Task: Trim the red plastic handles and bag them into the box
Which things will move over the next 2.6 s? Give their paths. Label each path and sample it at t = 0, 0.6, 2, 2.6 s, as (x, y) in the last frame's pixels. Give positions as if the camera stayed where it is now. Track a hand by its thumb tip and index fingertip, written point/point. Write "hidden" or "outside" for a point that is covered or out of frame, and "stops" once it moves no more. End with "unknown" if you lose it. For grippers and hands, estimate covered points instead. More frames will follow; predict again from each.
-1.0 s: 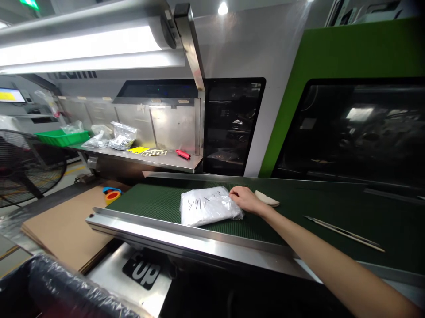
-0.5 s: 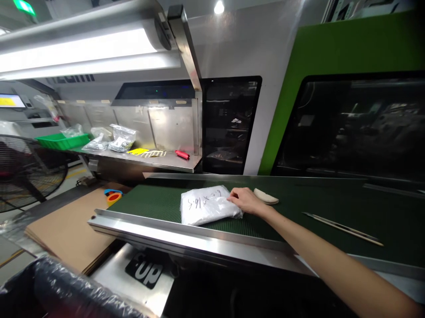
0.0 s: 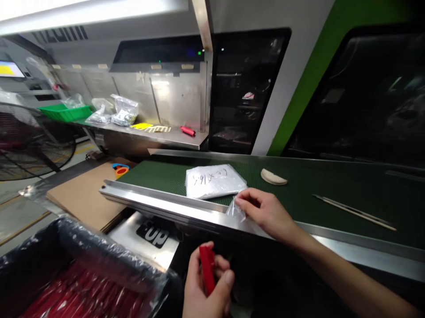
red plastic handle: (207, 269) (217, 294) (254, 292) (242, 280)
small clear plastic bag: (235, 210) (243, 286) (239, 287) (223, 270)
left hand: (231, 264)/(210, 245) (241, 295)/(221, 272) (232, 279)/(232, 282) (234, 301)/(239, 302)
right hand: (236, 200)/(236, 205) (251, 297)/(250, 288) outside (270, 303)/(263, 295)

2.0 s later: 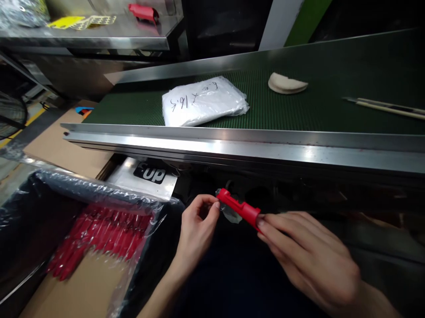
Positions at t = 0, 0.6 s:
red plastic handle: (240, 208) (228, 200)
small clear plastic bag: (226, 205) (207, 195)
left hand: (218, 200)/(219, 202) (220, 217)/(224, 217)
right hand: (272, 240)/(255, 230) (257, 215)/(249, 210)

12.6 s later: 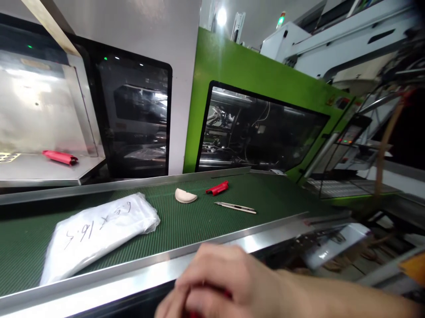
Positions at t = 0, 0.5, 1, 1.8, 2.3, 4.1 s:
red plastic handle: (194, 314) outside outside outside outside outside
cream-handled trimming knife: (236, 208) (231, 205) outside outside outside outside
right hand: (193, 295)/(177, 282) (227, 208)/(230, 205) outside outside outside outside

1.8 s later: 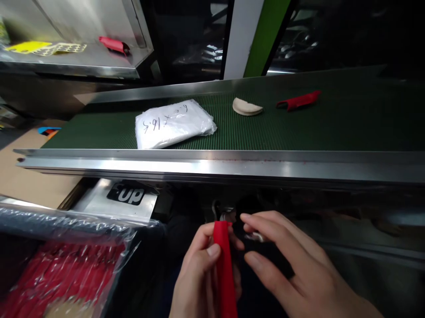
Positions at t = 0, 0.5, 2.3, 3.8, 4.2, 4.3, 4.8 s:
red plastic handle: (224, 269) (226, 270) (211, 250) hidden hidden hidden hidden
cream-handled trimming knife: (258, 237) (271, 225) (267, 268) hidden outside (383, 245) (304, 243)
left hand: (219, 240)/(230, 232) (221, 242)/(237, 240) (207, 215)/(217, 211) unknown
right hand: (256, 250)/(243, 222) (270, 242)/(244, 229) (259, 282)/(234, 276) unknown

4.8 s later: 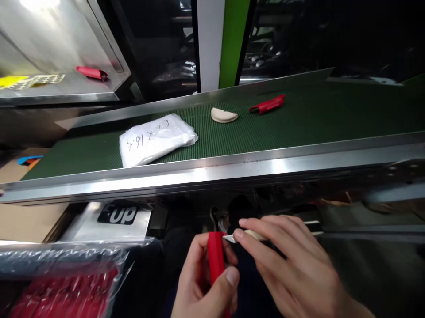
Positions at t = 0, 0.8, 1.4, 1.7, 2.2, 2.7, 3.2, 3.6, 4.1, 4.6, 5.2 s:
red plastic handle: hidden (218, 268) (216, 273) (215, 273) (216, 276) (216, 278) (213, 290) (212, 292) (216, 303) (205, 278) (216, 233)
cream-handled trimming knife: (266, 236) (265, 228) (264, 233) (258, 234) (259, 225) (248, 226) (257, 230) (258, 231) (274, 234) (267, 304) (282, 267)
right hand: (264, 252)/(238, 237) (260, 242)/(238, 231) (259, 242)/(239, 231) (254, 246)/(235, 236) (257, 237)/(239, 227) (239, 241)/(229, 222) (250, 251)/(230, 239) (251, 253)/(229, 239) (264, 248)/(244, 233) (235, 287)/(227, 258) (249, 250)/(240, 233)

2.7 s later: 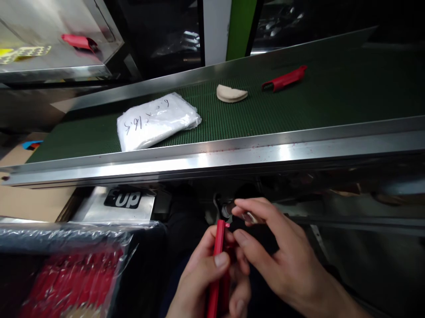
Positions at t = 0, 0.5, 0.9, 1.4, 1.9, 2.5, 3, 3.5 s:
red plastic handle: (218, 269) (215, 282) (215, 285) (218, 292) (207, 267) (219, 221) (220, 218) (214, 217)
cream-handled trimming knife: (256, 216) (266, 221) (268, 223) (287, 227) (275, 300) (292, 260) (296, 250) (285, 247)
left hand: (225, 249)/(236, 240) (214, 242)/(237, 245) (213, 243)/(235, 245) (216, 248)/(244, 276) (210, 229)/(206, 230) (192, 220)/(195, 210) (196, 221)/(192, 212) (193, 222)/(188, 209)
right hand: (245, 232)/(235, 212) (256, 242)/(235, 230) (258, 245)/(234, 230) (272, 240)/(252, 225) (239, 278)/(231, 248) (255, 240)/(245, 223) (259, 232)/(250, 209) (254, 234)/(247, 211)

